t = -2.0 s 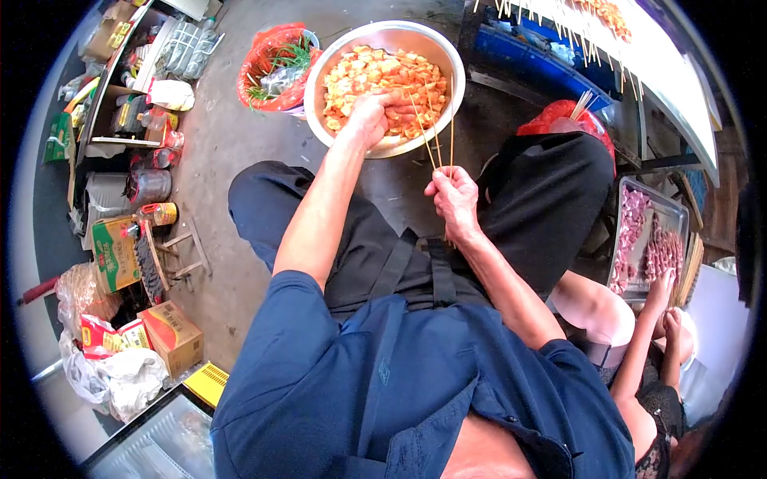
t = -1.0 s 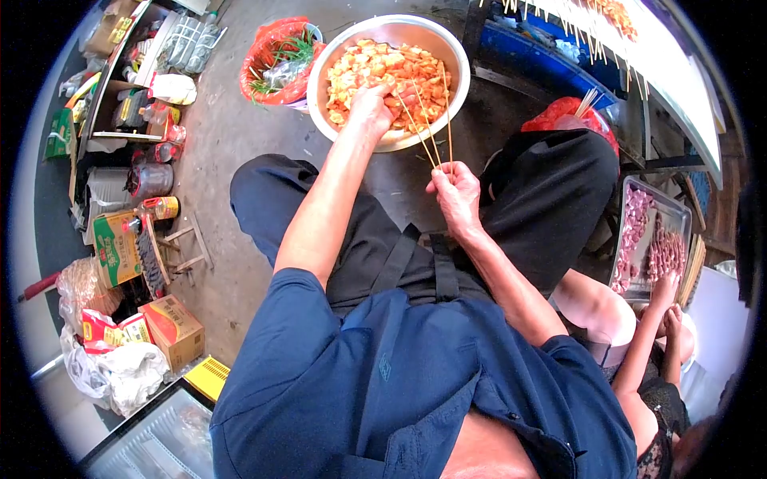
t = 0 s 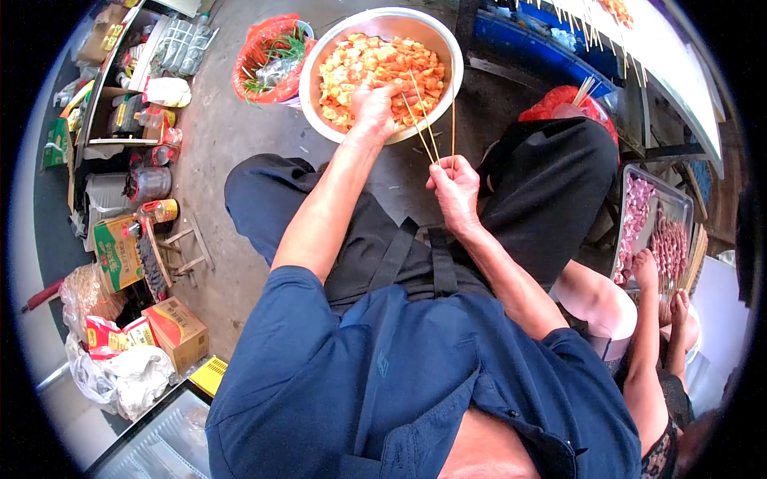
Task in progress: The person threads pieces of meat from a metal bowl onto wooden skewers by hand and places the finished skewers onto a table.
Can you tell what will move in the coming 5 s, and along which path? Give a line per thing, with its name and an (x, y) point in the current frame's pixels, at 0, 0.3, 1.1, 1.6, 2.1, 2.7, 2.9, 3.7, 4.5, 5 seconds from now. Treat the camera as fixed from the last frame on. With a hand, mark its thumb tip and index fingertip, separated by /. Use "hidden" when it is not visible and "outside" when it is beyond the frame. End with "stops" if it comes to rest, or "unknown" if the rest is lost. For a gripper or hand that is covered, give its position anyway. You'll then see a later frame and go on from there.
wooden skewer: (417, 127) (417, 131) (422, 107) (436, 112) (445, 114) (429, 120) (420, 120) (414, 120) stops
bunch of wooden skewers: (445, 144) (443, 145) (441, 121) (454, 121) (466, 135) (453, 137) (447, 136) stops
marinated meat piece: (397, 85) (399, 89) (423, 102) (434, 99) (444, 105) (427, 112) (419, 116) (415, 119) stops
marinated meat piece: hidden hidden hidden hidden hidden (402, 80) (391, 79) (379, 72) stops
left hand: (397, 80)/(399, 75) (401, 86)/(399, 77) (425, 96)/(413, 93) (403, 81)/(403, 73) (422, 112)/(418, 99) (405, 84)/(404, 76) (389, 73)/(391, 65) (384, 70)/(381, 62) (377, 65)/(375, 57) (384, 70)/(379, 61)
right hand: (434, 166)/(436, 169) (431, 169)/(434, 173) (425, 131)/(427, 136) (442, 133)/(440, 137) (453, 149)/(452, 153) (440, 156)/(441, 161) (436, 159)/(437, 163) stops

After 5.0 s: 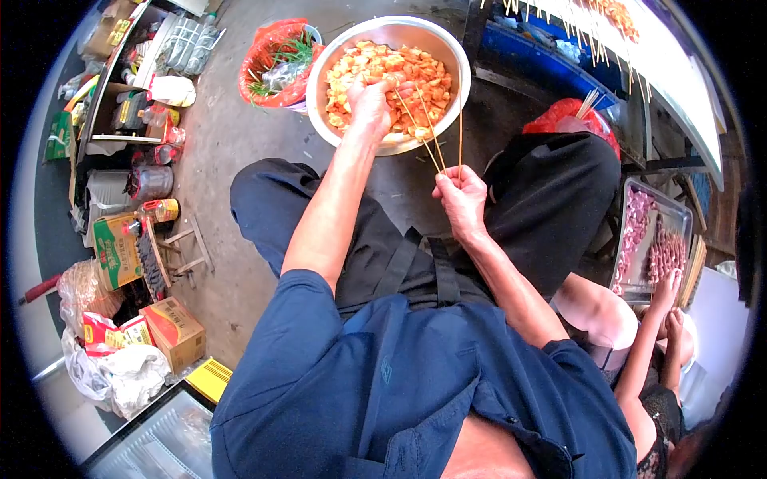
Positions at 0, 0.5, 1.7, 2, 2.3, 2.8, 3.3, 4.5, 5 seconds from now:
wooden skewer: (419, 134) (422, 138) (427, 122) (423, 117) (457, 112) (452, 122) (425, 128) (416, 129) (418, 130)
bunch of wooden skewers: (452, 152) (452, 156) (448, 137) (445, 132) (478, 132) (473, 146) (452, 146) stops
marinated meat piece: (421, 133) (423, 138) (430, 126) (426, 120) (458, 106) (453, 121) (427, 131) stops
marinated meat piece: (391, 83) (399, 91) (423, 110) (417, 102) (453, 88) (448, 103) (419, 115) (411, 121) (413, 120)
left hand: (392, 79)/(387, 69) (406, 86)/(397, 78) (429, 105)/(421, 85) (423, 103)/(418, 88) (404, 109)/(404, 104) (419, 123)/(417, 114) (384, 76)/(400, 73) (381, 72)/(382, 63) (389, 75)/(390, 65)
right hand: (440, 176)/(441, 180) (438, 181)/(440, 184) (431, 154)/(434, 157) (430, 148)/(433, 151) (460, 143)/(462, 147) (457, 158)/(458, 162) (438, 168)/(440, 172) stops

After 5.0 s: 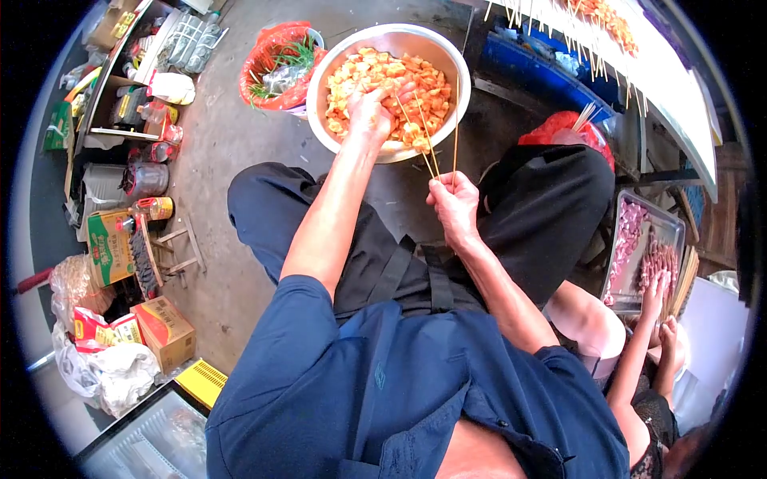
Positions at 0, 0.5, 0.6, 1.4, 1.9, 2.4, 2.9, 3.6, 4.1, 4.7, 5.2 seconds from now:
wooden skewer: (417, 139) (416, 142) (414, 144) (427, 138) (426, 134) (431, 133) (444, 134) (436, 138) (413, 142) stops
bunch of wooden skewers: (446, 157) (445, 160) (443, 162) (448, 150) (447, 146) (453, 147) (465, 152) (458, 154) (441, 156) stops
marinated meat piece: (421, 144) (419, 147) (418, 150) (428, 135) (426, 128) (431, 127) (444, 130) (436, 136) (415, 143) stops
marinated meat piece: (412, 129) (410, 134) (409, 136) (422, 123) (422, 117) (428, 116) (441, 118) (433, 123) (408, 132) stops
marinated meat piece: (389, 87) (391, 93) (393, 96) (414, 111) (411, 96) (422, 98) (438, 104) (429, 108) hidden hidden hidden
marinated meat piece: hidden hidden hidden hidden hidden hidden hidden (398, 101) (382, 90) stops
left hand: (390, 83)/(392, 74) (393, 90)/(392, 85) (396, 93)/(396, 89) (421, 107)/(413, 92) (413, 94)/(409, 86) (417, 96)/(420, 90) (413, 140)/(417, 133) (404, 102)/(407, 102) (385, 89)/(384, 80) (384, 82)/(382, 73) (384, 85)/(378, 73)
right hand: (433, 181)/(435, 186) (431, 183)/(433, 188) (429, 186)/(431, 190) (432, 171)/(435, 174) (431, 164)/(433, 167) (436, 164)/(438, 168) (448, 165)/(450, 170) (442, 173)/(444, 176) (429, 181)/(432, 186) stops

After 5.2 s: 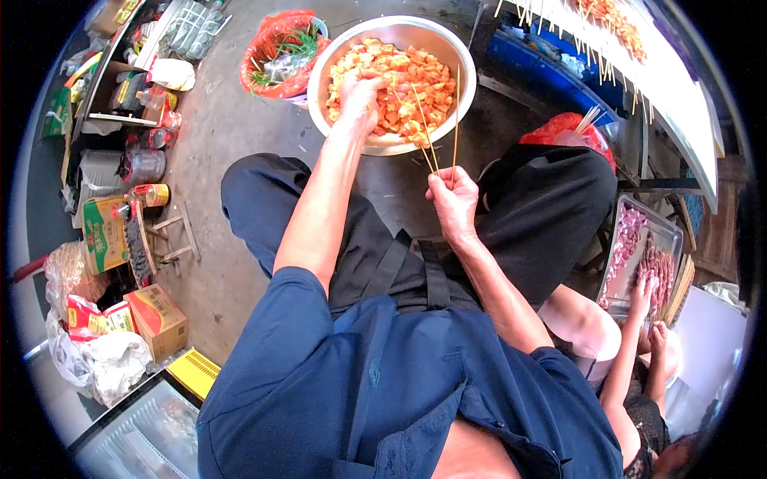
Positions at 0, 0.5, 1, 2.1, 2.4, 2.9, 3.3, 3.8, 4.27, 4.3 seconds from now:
wooden skewer: (417, 138) (420, 142) (428, 135) (471, 38) outside hidden hidden hidden hidden hidden
bunch of wooden skewers: (445, 152) (445, 156) (453, 147) (460, 145) (444, 154) (457, 148) (464, 143) (460, 147) (444, 150) (443, 150)
marinated meat piece: (419, 139) (421, 142) (429, 130) (480, 15) outside hidden hidden hidden hidden hidden
marinated meat piece: (412, 128) (415, 130) (424, 119) (485, 4) hidden hidden hidden hidden hidden hidden
marinated meat piece: (387, 79) (393, 86) (413, 92) hidden hidden hidden hidden hidden hidden hidden
left hand: (388, 77)/(382, 64) (399, 87)/(393, 76) (416, 98)/(407, 91) outside outside outside (396, 105)/(397, 106) (402, 136)/(405, 132) (403, 99)/(408, 89) (403, 99)/(408, 89)
right hand: (432, 176)/(434, 181) (431, 181)/(433, 185) (433, 168)/(436, 173) (444, 167)/(441, 174) (436, 173)/(433, 181) (455, 166)/(440, 176) (455, 164)/(446, 160) (452, 166)/(444, 166) (441, 171)/(434, 174) (440, 172)/(433, 175)

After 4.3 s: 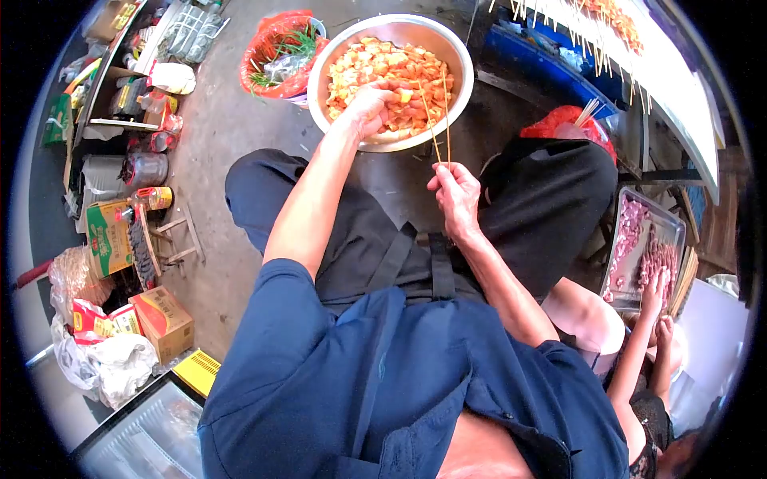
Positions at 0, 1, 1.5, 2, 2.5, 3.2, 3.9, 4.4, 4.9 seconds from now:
bunch of wooden skewers: (442, 145) (430, 145) (432, 144) (433, 144) (433, 147) (438, 132) (444, 126) (453, 135) (462, 143)
marinated meat piece: (404, 95) (396, 82) (393, 79) (397, 81) (402, 88) (428, 108) (433, 97) (442, 109) (451, 121)
left hand: (402, 95)/(406, 86) (395, 77)/(399, 68) (394, 77)/(393, 65) (398, 77)/(394, 66) (403, 85)/(408, 79) (429, 101)/(426, 94) (428, 95)/(431, 87) (420, 130)/(418, 132) (412, 121)/(416, 122)
right hand: (440, 167)/(434, 169) (431, 170)/(425, 174) (431, 169)/(426, 173) (431, 169)/(426, 174) (430, 173)/(425, 177) (431, 147)/(426, 151) (438, 139)/(434, 144) unknown

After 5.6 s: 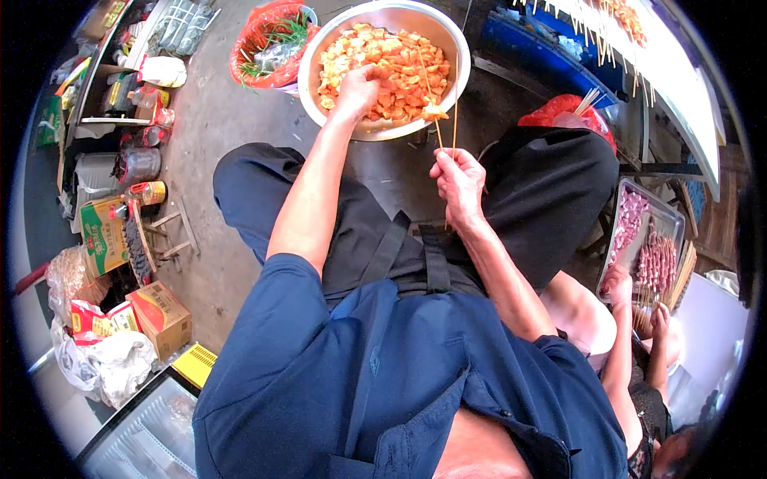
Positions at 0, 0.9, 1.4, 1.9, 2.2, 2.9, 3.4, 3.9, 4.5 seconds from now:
bunch of wooden skewers: hidden (449, 136) (443, 135) (424, 138) (424, 138) (425, 137) (426, 138) (433, 137) (450, 130)
marinated meat piece: hidden (435, 113) (428, 114) (409, 124) (408, 124) (410, 123) (412, 123) (420, 120) (436, 107)
marinated meat piece: hidden (412, 114) (395, 76) (375, 61) (369, 58) (371, 57) (375, 61) (408, 81) (429, 91)
left hand: (381, 84)/(388, 79) (412, 127)/(410, 124) (393, 77)/(398, 74) (375, 60)/(378, 51) (368, 56)/(372, 44) (374, 55)/(368, 40) (379, 59)/(374, 46) (407, 73)/(409, 67) (405, 82)/(409, 77)

